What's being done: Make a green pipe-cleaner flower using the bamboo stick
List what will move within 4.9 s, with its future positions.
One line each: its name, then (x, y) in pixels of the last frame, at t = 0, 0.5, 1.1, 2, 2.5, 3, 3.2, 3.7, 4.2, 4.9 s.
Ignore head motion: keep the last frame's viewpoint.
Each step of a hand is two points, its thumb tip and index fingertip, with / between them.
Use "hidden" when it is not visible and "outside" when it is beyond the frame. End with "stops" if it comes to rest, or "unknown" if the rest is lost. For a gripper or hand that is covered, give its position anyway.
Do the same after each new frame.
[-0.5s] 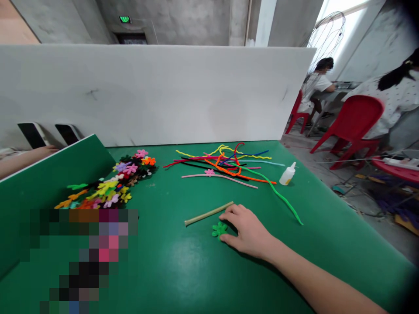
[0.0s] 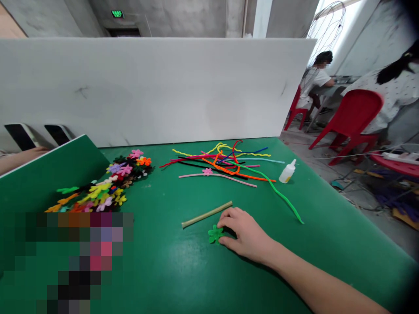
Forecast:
green pipe-cleaner flower: (215, 234) (214, 209) (204, 209) (208, 217) (210, 215) (212, 217) (213, 218) (209, 210) (208, 214) (207, 215)
right hand: (222, 242)/(218, 232) (217, 216)/(216, 216) (216, 204)/(211, 199) (211, 209)/(215, 221) (212, 207)/(218, 219) (209, 210)/(215, 221) (209, 210)/(215, 220) (213, 203)/(214, 214) (214, 202)/(212, 212) (210, 209)/(214, 219)

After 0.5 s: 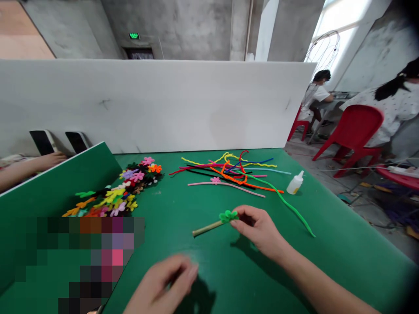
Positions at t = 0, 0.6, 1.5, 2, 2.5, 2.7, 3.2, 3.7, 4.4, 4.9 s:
green pipe-cleaner flower: (228, 216) (218, 216) (221, 224) (223, 223) (225, 224) (226, 225) (222, 218) (221, 221) (220, 222) (221, 226)
left hand: (200, 247)/(198, 269) (214, 212)/(211, 223) (223, 226)/(220, 238) (220, 221)/(220, 234) (222, 225)/(222, 237) (222, 225)/(222, 237) (216, 214)/(217, 226) (223, 221)/(219, 231) (224, 222)/(222, 229) (227, 226)/(221, 239)
right hand: (231, 223)/(230, 223) (229, 211)/(223, 207) (225, 216)/(228, 229) (225, 214)/(231, 227) (223, 218)/(229, 228) (222, 217)/(228, 228) (226, 210)/(227, 221) (227, 209)/(225, 219) (223, 216)/(227, 226) (224, 218)/(229, 230)

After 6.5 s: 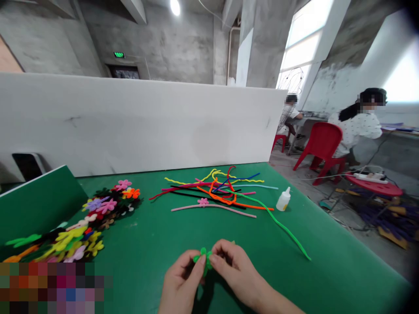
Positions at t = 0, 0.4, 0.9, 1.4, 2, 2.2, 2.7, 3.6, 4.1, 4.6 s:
green pipe-cleaner flower: (204, 259) (208, 254) (209, 262) (212, 259) (185, 237) (178, 236) stops
long green pipe cleaner: (276, 222) (276, 222) (276, 222) (276, 222) (276, 222) (276, 222) (276, 222) (275, 214) (246, 207) (238, 219)
left hand: (209, 258)/(207, 266) (196, 248)/(205, 259) (207, 257)/(209, 267) (214, 265)/(213, 272) (182, 240)/(182, 250) (174, 238)/(175, 245) (175, 241)/(176, 236) (197, 255)/(198, 248) (174, 257)/(173, 236) (196, 255)/(201, 242)
right hand: (212, 253)/(218, 263) (215, 250)/(222, 264) (214, 256)/(219, 270) (215, 254)/(224, 268) (223, 236)/(220, 246) (218, 246)/(217, 257) (220, 245)/(218, 255) (275, 216)/(276, 216) (264, 218)/(260, 217) (259, 228)/(253, 227)

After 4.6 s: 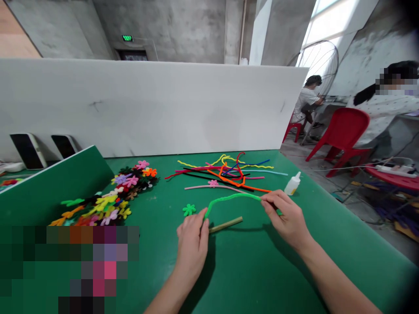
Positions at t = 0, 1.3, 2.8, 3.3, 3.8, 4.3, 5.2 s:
long green pipe cleaner: (245, 195) (231, 182) (205, 168) (237, 210) (240, 213) (248, 224) (227, 208)
left hand: (207, 222)/(211, 213) (223, 227)/(227, 235) (213, 221)/(216, 227) (231, 236)/(233, 251) (234, 239)/(235, 258) (255, 256)/(251, 280) (222, 225)/(234, 231)
right hand: (265, 203)/(260, 203) (242, 193)/(240, 197) (228, 211)/(227, 216) (246, 189)/(242, 194) (252, 186)/(252, 192) (248, 187)/(251, 196) (221, 216)/(218, 225)

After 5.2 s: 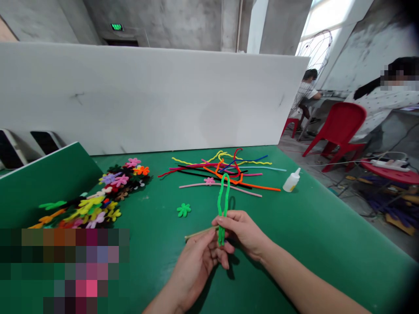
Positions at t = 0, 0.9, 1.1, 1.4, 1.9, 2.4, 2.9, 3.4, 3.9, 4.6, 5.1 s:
long green pipe cleaner: (223, 209) (222, 205) (233, 216) (238, 217) (219, 204) (243, 229) (247, 231) (240, 223) (245, 227) (260, 250) (218, 260)
left hand: (218, 228)/(231, 233) (229, 237)/(232, 250) (234, 247)/(236, 262) (233, 248)/(234, 264) (229, 237)/(230, 254) (246, 264)/(243, 283) (250, 267)/(248, 289) (244, 258)/(245, 277) (248, 265)/(247, 286) (233, 265)/(239, 279) (225, 219)/(232, 229)
right hand: (216, 218)/(214, 227) (217, 216)/(214, 227) (234, 197)/(229, 207) (246, 188)/(244, 193) (214, 222)/(215, 237) (242, 189)/(238, 201) (245, 185)/(241, 195) (249, 182)/(243, 191) (249, 185)/(250, 192) (243, 192)/(246, 200) (222, 212)/(221, 220)

